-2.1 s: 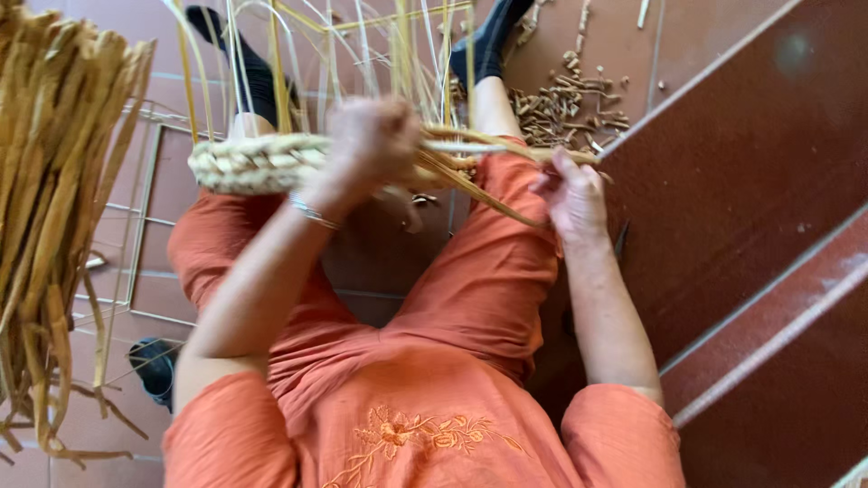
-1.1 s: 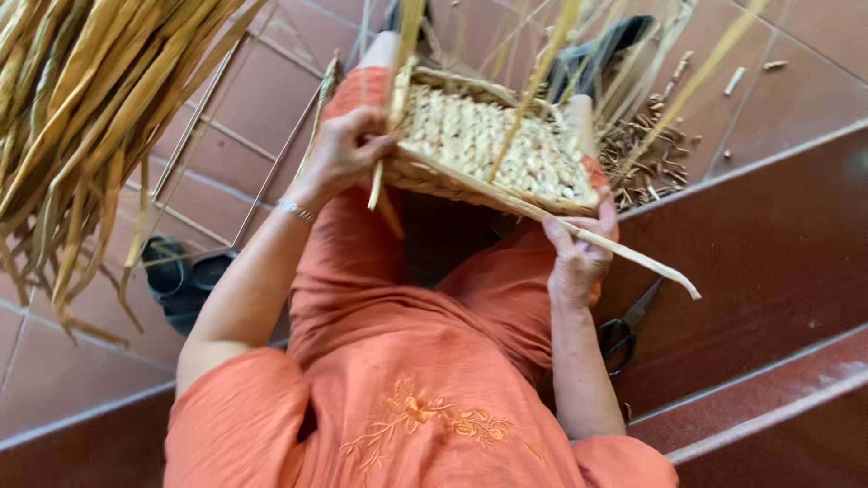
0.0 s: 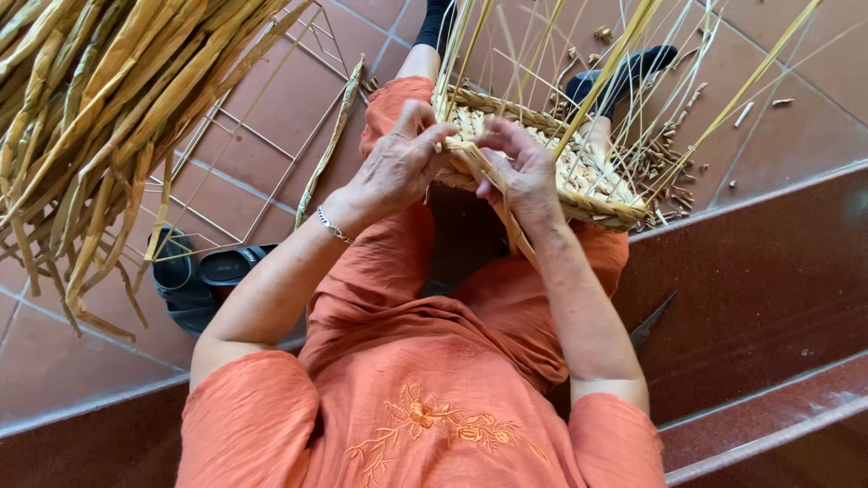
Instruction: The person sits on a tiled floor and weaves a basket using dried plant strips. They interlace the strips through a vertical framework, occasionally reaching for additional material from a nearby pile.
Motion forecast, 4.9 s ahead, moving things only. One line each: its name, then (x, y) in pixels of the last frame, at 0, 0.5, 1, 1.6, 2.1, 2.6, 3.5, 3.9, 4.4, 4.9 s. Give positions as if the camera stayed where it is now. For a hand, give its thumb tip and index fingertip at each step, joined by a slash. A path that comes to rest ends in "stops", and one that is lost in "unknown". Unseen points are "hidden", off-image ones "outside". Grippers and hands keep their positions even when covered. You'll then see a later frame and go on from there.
woven basket with upright frame: (549, 156) (549, 160) (545, 154) (495, 160) (499, 159) (509, 161) (537, 149) (547, 148) (544, 150) (540, 149)
pale dried plant strip: (505, 203) (483, 183) (496, 218) (495, 236) (477, 219) (447, 183) (534, 213) hidden hidden hidden
long tan dried plant strip: hidden hidden hidden hidden (128, 91) (280, 99) (644, 312) (590, 243) (598, 245) (610, 280)
left hand: (443, 155)/(450, 131) (467, 169)/(481, 143) (457, 179)/(451, 167) (403, 112)/(398, 90) (206, 69)/(199, 51) (272, 110)/(267, 108) (465, 143)/(466, 114) (454, 169)/(447, 164) (466, 149)/(458, 139) (475, 145)/(483, 133)
right hand: (487, 154)/(488, 129) (483, 169)/(481, 148) (478, 156)/(499, 164) (524, 209)/(532, 195) (485, 204)/(492, 198) (466, 185)/(461, 166) (863, 187)/(859, 175) (489, 160)/(500, 162) (479, 167)/(496, 156) (504, 196)/(502, 182)

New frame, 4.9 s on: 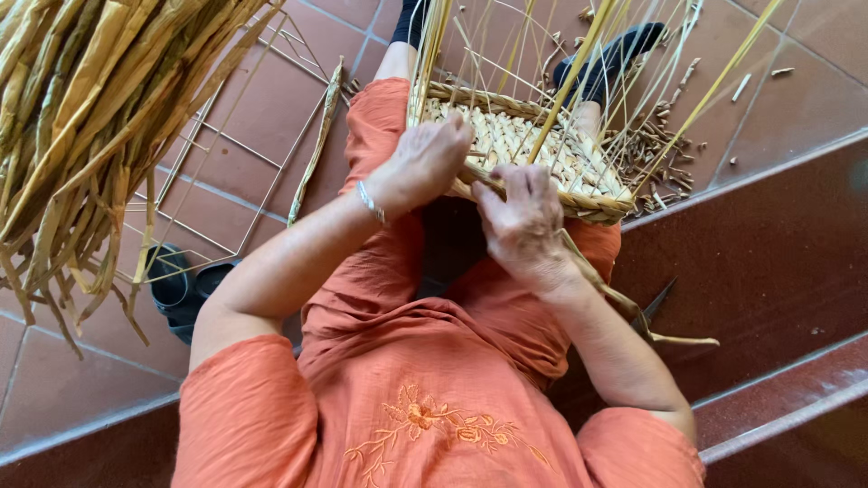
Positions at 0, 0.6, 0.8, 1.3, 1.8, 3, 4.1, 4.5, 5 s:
long tan dried plant strip: (597, 278) (533, 244) (545, 262) (534, 267) (529, 250) (684, 172) (618, 293) (640, 234) (663, 249)
left hand: (454, 149)/(461, 136) (464, 196)/(441, 174) (482, 168)/(465, 159) (478, 184)/(478, 149) (450, 172)/(456, 167) (487, 207)/(469, 186) (487, 152)/(486, 142) (492, 156)/(503, 149) (492, 197)/(508, 176)
right hand: (483, 199)/(480, 185) (510, 127)/(526, 134) (524, 170)/(530, 178) (526, 166)/(521, 179) (486, 170)/(513, 168) (532, 161)/(564, 153) (513, 187)/(525, 193) (523, 215)/(526, 196) (544, 210)/(547, 201)

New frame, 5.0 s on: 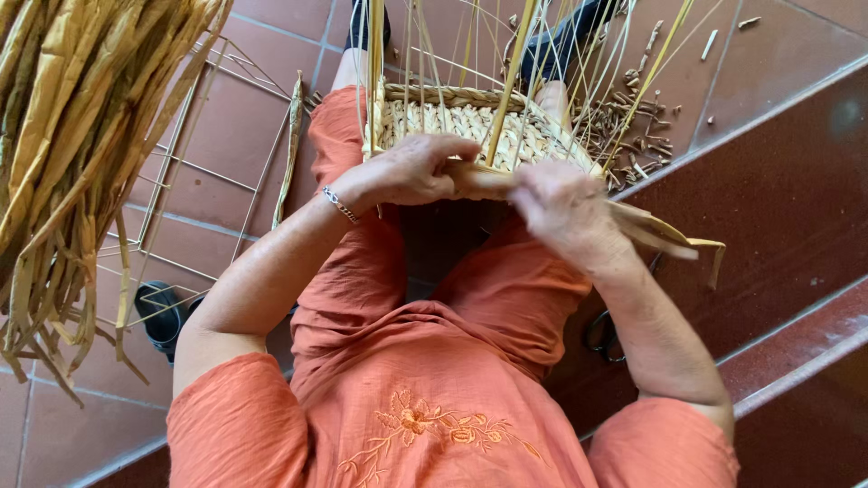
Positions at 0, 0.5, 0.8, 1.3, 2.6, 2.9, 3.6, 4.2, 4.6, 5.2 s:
long tan dried plant strip: (631, 217) (545, 223) (554, 218) (529, 228) (695, 146) (567, 64) (593, 61) (512, 49) (543, 70) (534, 110)
left hand: (454, 188)/(468, 165) (479, 189)/(456, 178) (467, 158)/(468, 143) (459, 177)/(449, 172) (467, 174)/(470, 163) (461, 158)/(464, 152) (469, 162)/(467, 134) (473, 149)/(477, 149) (497, 145)/(467, 147) (485, 129)/(468, 126)
right hand: (505, 195)/(509, 185) (520, 136)/(537, 141) (523, 163)/(529, 160) (475, 170)/(497, 165) (528, 147)/(543, 138) (478, 161)/(486, 158) (499, 134)/(500, 121) (516, 92)/(501, 76) (545, 155)/(542, 144) (588, 184)/(573, 195)

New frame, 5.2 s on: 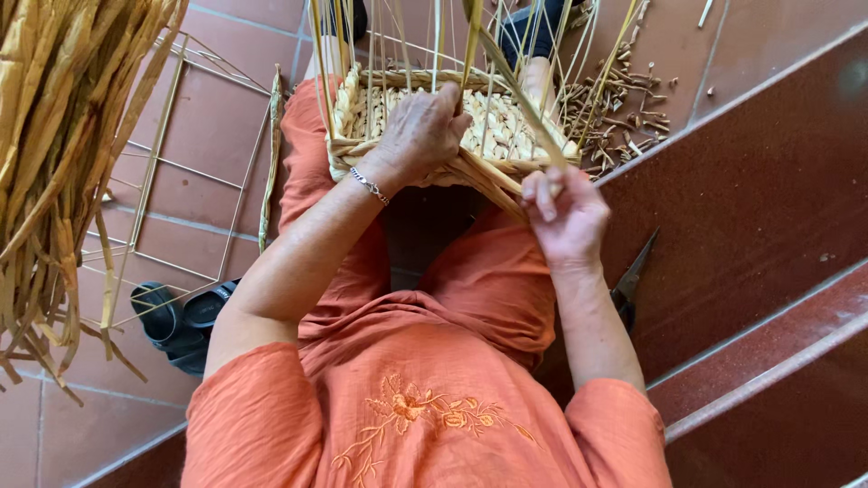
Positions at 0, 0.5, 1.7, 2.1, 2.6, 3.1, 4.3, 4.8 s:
long tan dried plant strip: (515, 95) (612, 189) (569, 244) (553, 262) (545, 260) (539, 252) (524, 175) (655, 142)
left hand: (467, 118)/(450, 115) (471, 119)/(458, 127) (497, 184)/(503, 143) (473, 174)/(498, 129) (454, 181)/(465, 166) (454, 162)/(463, 154) (494, 135)/(492, 142) (509, 200)/(485, 172)
right hand: (574, 169)/(558, 181) (676, 197)/(643, 183) (538, 187)/(534, 182) (535, 159)/(540, 145) (513, 191)/(516, 186) (515, 181)/(532, 164) (536, 186)/(537, 176) (535, 138)/(573, 135)

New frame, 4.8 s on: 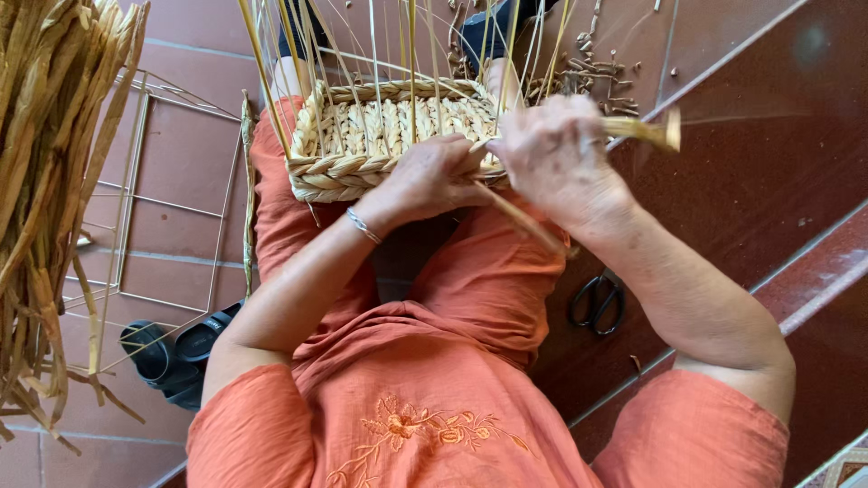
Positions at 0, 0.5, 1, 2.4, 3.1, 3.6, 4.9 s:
woven basket with upright frame: (411, 136) (411, 136) (411, 133) (402, 137) (402, 159) (413, 154) (405, 132)
long tan dried plant strip: (617, 129) (528, 146) (612, 224) (562, 227) (553, 239) (551, 243) (554, 257)
greenish dried plant strip: (248, 192) (248, 192) (248, 192) (248, 192) (248, 192) (250, 267) outside
left hand: (483, 200)/(457, 175) (464, 167)/(459, 150) (464, 141)/(454, 99) (480, 149)/(474, 149) (223, 178)/(211, 172) (260, 227)/(241, 219) (471, 128)/(471, 97)
right hand: (499, 137)/(535, 130) (503, 163)/(535, 147) (497, 169)/(517, 160) (503, 144)/(534, 142) (520, 154)/(536, 170) (526, 164)/(536, 178) (803, 84)/(804, 90)

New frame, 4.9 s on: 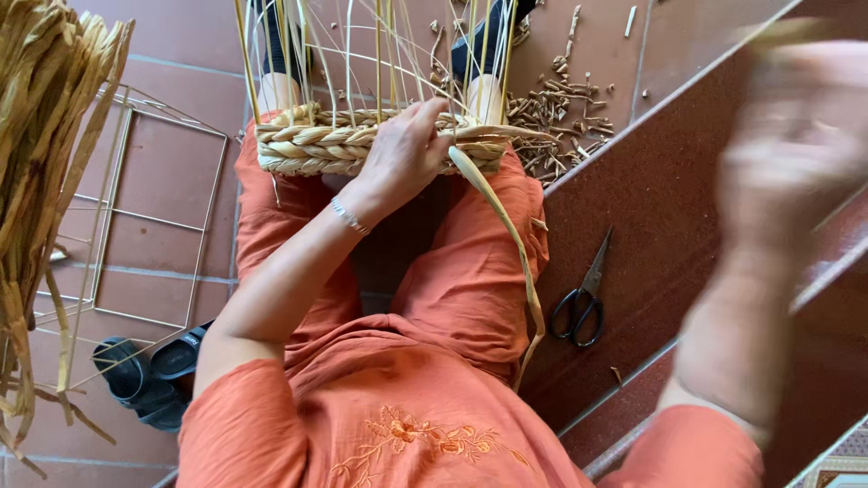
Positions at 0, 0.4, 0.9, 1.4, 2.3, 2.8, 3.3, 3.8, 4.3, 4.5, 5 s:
long tan dried plant strip: (522, 258) (522, 256) (519, 260) (512, 177) hidden hidden hidden hidden hidden hidden hidden
greenish dried plant strip: (773, 41) (609, 205) (610, 198) (646, 269) (558, 236) (585, 245) (563, 234) (528, 198) (699, 188) (613, 72) (531, 65)
left hand: (444, 136)/(443, 107) (449, 166)/(451, 160) (465, 137)/(461, 127) (477, 142)/(486, 136) (490, 159)/(486, 158) (495, 167)/(483, 161) (480, 181)/(488, 171) (487, 141)/(478, 100) (492, 160)/(505, 148) (507, 146)/(503, 145) (495, 139)/(496, 125)
right hand: (719, 94)/(721, 100) (477, 147)/(485, 144) (483, 158)/(499, 147) (519, 194)/(523, 181) (521, 117)/(531, 120) (539, 127)/(536, 134) (493, 153)/(524, 148) (523, 175)/(538, 171) (567, 161)/(556, 157) (555, 123)/(556, 119) (517, 116)/(501, 106)

